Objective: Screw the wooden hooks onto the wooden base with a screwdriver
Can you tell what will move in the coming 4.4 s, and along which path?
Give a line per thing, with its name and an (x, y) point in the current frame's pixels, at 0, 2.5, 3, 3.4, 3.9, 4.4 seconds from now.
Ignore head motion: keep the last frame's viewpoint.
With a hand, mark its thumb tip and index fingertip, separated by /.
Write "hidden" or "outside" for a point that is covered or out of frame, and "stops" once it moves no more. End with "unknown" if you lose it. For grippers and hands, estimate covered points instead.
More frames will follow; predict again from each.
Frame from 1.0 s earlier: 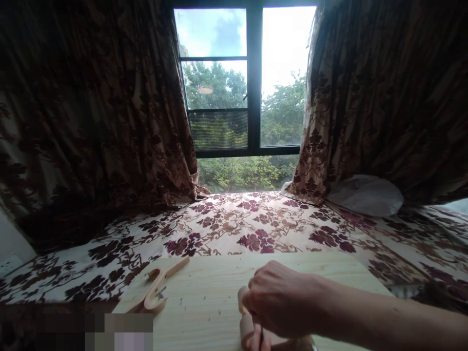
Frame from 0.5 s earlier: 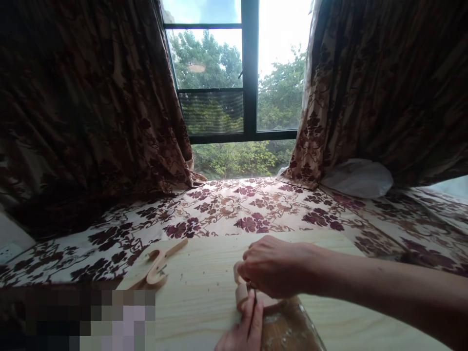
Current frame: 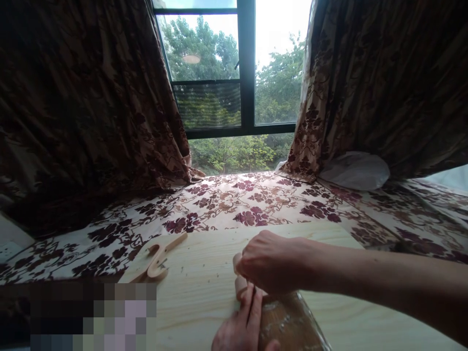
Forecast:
right hand: (261, 276)/(254, 275) (258, 271)/(261, 274) (259, 272)/(264, 274) (254, 279)/(260, 288) (257, 281)/(259, 281) (256, 268)/(256, 272)

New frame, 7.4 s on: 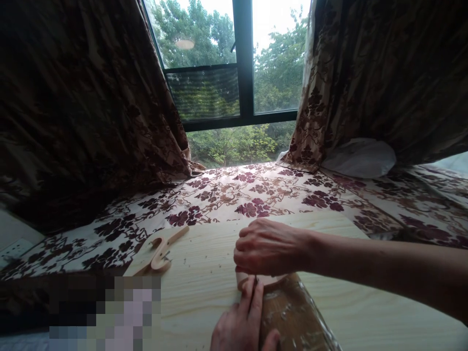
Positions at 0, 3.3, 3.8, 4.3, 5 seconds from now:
right hand: (240, 262)/(250, 263) (241, 256)/(252, 259) (247, 261)/(251, 263) (250, 265)/(255, 266) (251, 265)/(257, 262)

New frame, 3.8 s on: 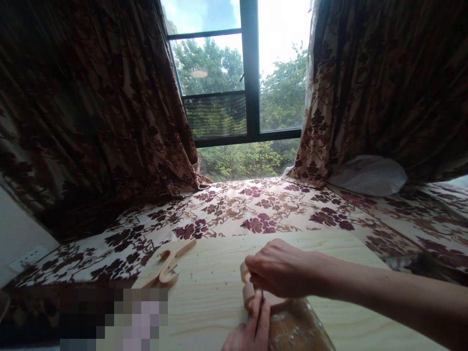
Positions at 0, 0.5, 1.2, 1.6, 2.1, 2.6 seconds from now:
right hand: (256, 276)/(260, 278) (259, 280)/(264, 281) (260, 280)/(266, 277) (263, 281)/(266, 284) stops

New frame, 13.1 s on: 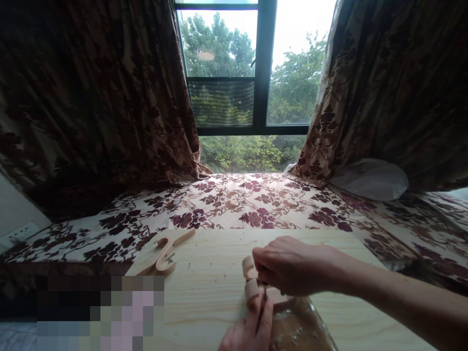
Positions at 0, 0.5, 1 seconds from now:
small screwdriver: (263, 276) (265, 281) (267, 287)

